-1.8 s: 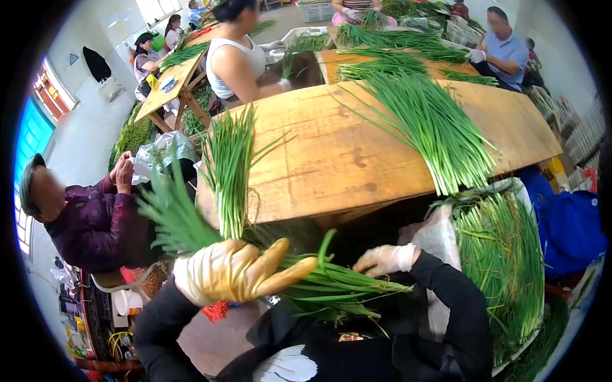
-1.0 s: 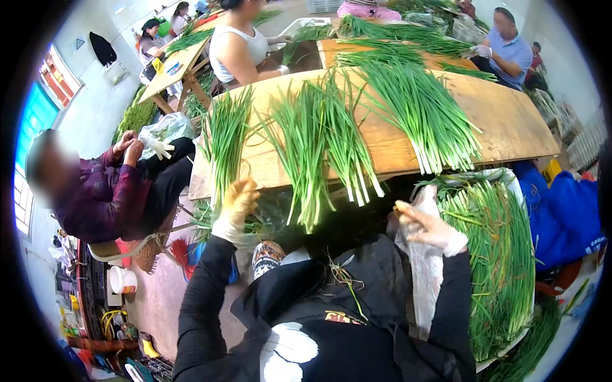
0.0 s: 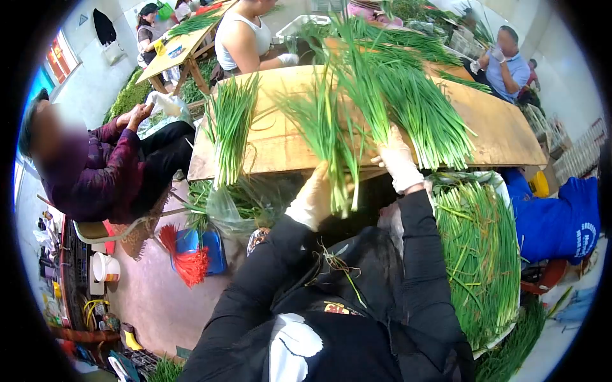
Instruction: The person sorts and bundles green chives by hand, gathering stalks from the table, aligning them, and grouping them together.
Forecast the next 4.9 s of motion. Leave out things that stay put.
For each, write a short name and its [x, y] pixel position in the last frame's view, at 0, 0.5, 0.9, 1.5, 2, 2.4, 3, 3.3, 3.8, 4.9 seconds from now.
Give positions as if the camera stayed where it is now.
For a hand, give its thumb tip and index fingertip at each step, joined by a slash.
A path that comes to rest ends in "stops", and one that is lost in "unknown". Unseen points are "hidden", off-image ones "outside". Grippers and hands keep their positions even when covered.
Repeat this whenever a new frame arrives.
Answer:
bunch of green chives: [325, 138] [320, 147] [312, 150] [300, 157] [307, 160] [313, 148] [298, 156] [299, 159] [303, 155] [290, 165]
small bunch of green chives: [368, 95] [364, 126] stops
left hand: [327, 162]/[346, 162] [325, 187]/[323, 184] [313, 194]/[315, 186] [306, 187]/[314, 182] [315, 187]/[317, 184] [321, 202]/[327, 186] [319, 203]/[330, 193] [309, 202]/[322, 195] [312, 190]/[318, 188] [304, 202]/[313, 196]
right hand: [379, 145]/[392, 124] [340, 178]/[345, 176] [317, 191]/[334, 189] [351, 180]/[341, 188] [324, 212]/[341, 214] [338, 189]/[339, 194] [324, 202]/[334, 202] [361, 165]/[361, 171] [334, 202]/[349, 168] [317, 193]/[317, 200]

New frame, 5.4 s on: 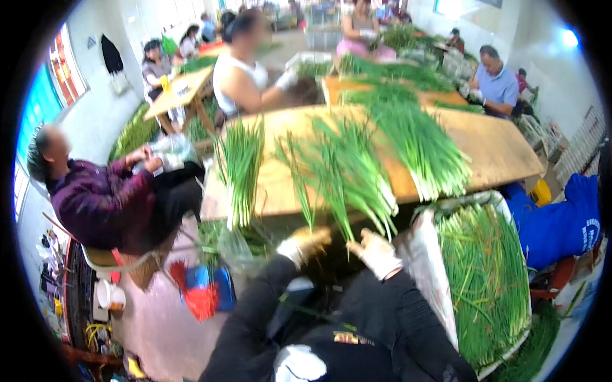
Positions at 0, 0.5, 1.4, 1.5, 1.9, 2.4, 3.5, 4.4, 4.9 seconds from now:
bunch of green chives: [303, 196] [302, 192] [310, 190] [310, 194] [317, 191] [325, 192] [319, 197] [314, 197] [314, 199]
left hand: [326, 233]/[328, 236] [332, 213]/[342, 219] [331, 215]/[338, 216] [330, 216]/[336, 219] [339, 209]/[342, 211] [343, 213]/[347, 214] [334, 222]/[340, 221] [328, 219]/[333, 217] [333, 227]/[334, 225]
right hand: [350, 244]/[362, 238] [346, 239]/[343, 254] [362, 209]/[366, 192] [367, 212]/[371, 199] [358, 227]/[359, 230] [357, 220]/[349, 229] [340, 231]/[340, 238] [337, 244]/[339, 246] [337, 237]/[340, 240]

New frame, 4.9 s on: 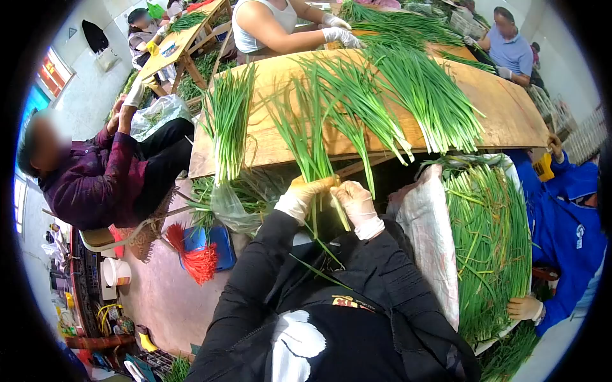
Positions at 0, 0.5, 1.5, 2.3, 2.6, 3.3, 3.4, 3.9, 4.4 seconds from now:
bunch of green chives: [309, 148] [287, 128] [321, 69] [298, 136] [303, 140] [301, 141] [300, 141] [309, 141] [309, 144]
left hand: [330, 179]/[331, 177] [312, 159]/[311, 156] [330, 84]/[353, 84] [320, 165]/[326, 160] [325, 169]/[327, 170] [323, 172]/[327, 168] [323, 170]/[327, 167] [332, 175]/[334, 174] [327, 178]/[329, 176]
right hand: [335, 190]/[338, 194] [369, 228]/[367, 235] [399, 131]/[406, 131] [362, 167]/[365, 165] [337, 200]/[344, 200] [359, 184]/[354, 180] [363, 177]/[356, 174] [349, 186]/[335, 194] [343, 187]/[340, 190]

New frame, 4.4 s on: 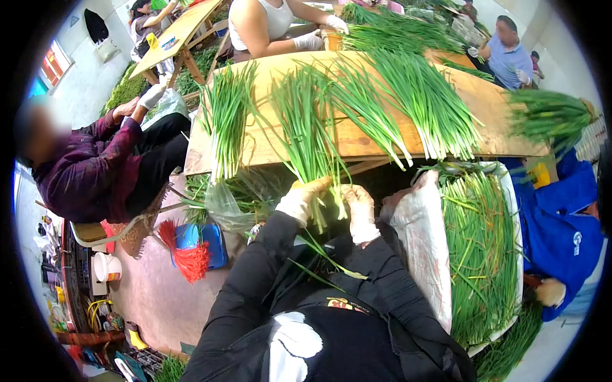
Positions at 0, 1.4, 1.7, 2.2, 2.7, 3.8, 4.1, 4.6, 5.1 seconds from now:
bunch of green chives: [309, 145] [299, 142] [304, 144] [303, 147] [313, 150] [304, 122] [305, 137] [307, 140] [322, 143]
left hand: [326, 180]/[327, 179] [320, 194]/[322, 188] [328, 188]/[327, 185] [328, 180]/[330, 179] [333, 185]/[334, 183] [314, 151]/[327, 159] [329, 164]/[337, 163] [334, 172]/[341, 167] [346, 184]/[346, 180]
right hand: [341, 190]/[339, 193] [391, 137]/[386, 131] [338, 212]/[341, 211] [341, 210]/[327, 214] [348, 207]/[340, 210] [429, 123]/[431, 126] [370, 170]/[376, 175] [365, 193]/[347, 205] [347, 196]/[354, 201]

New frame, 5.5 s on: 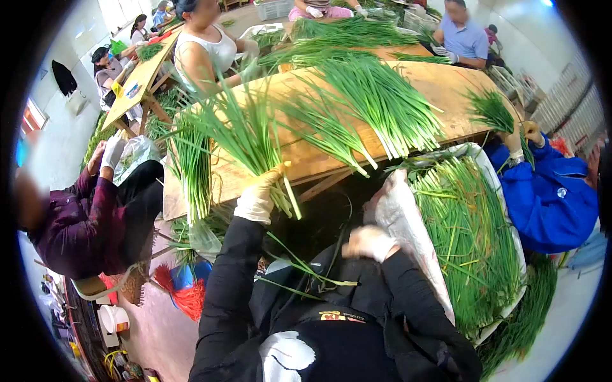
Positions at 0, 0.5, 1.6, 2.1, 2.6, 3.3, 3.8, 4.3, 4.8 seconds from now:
bunch of green chives: [253, 143] [267, 162] [267, 168] [274, 168] [281, 174] [272, 166] [267, 163] [273, 167] [260, 160]
small bunch of green chives: [333, 136] [333, 136] [333, 136] [333, 136] [333, 136] [323, 152] [307, 163] [298, 173] hidden
left hand: [282, 170]/[286, 167] [291, 188]/[303, 184] [294, 193]/[298, 187] [297, 196]/[299, 191] [301, 203]/[306, 199] [285, 189]/[297, 185] [291, 186]/[299, 185] [297, 192]/[299, 189] [277, 185]/[286, 184]
right hand: [350, 243]/[356, 240] [351, 167]/[357, 173] [320, 224]/[323, 230] [307, 222]/[310, 225] [308, 222]/[308, 230] [336, 187]/[351, 187] [323, 201]/[326, 214] [307, 212]/[318, 215] [361, 175]/[349, 195]

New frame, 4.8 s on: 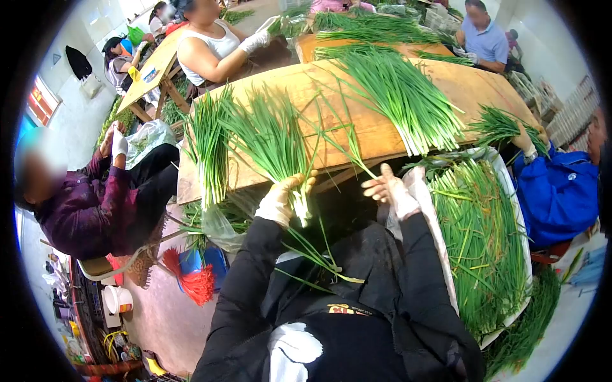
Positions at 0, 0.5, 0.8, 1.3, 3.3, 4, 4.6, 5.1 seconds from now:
bunch of green chives: [280, 148] [285, 151] [286, 154] [281, 156] [266, 187] [308, 203] [292, 36] [279, 65]
left hand: [296, 174]/[306, 173] [308, 168]/[313, 168] [307, 183]/[311, 180] [309, 184]/[308, 180] [285, 224]/[294, 205] [333, 269]/[344, 263] [325, 51]/[305, 27] [309, 90]/[301, 83]
right hand: [381, 169]/[367, 189] [334, 194]/[342, 194] [321, 197]/[321, 198] [330, 222]/[334, 227] [359, 193]/[362, 192] [311, 235]/[292, 237] [275, 97]/[282, 64] [290, 124]/[289, 107]

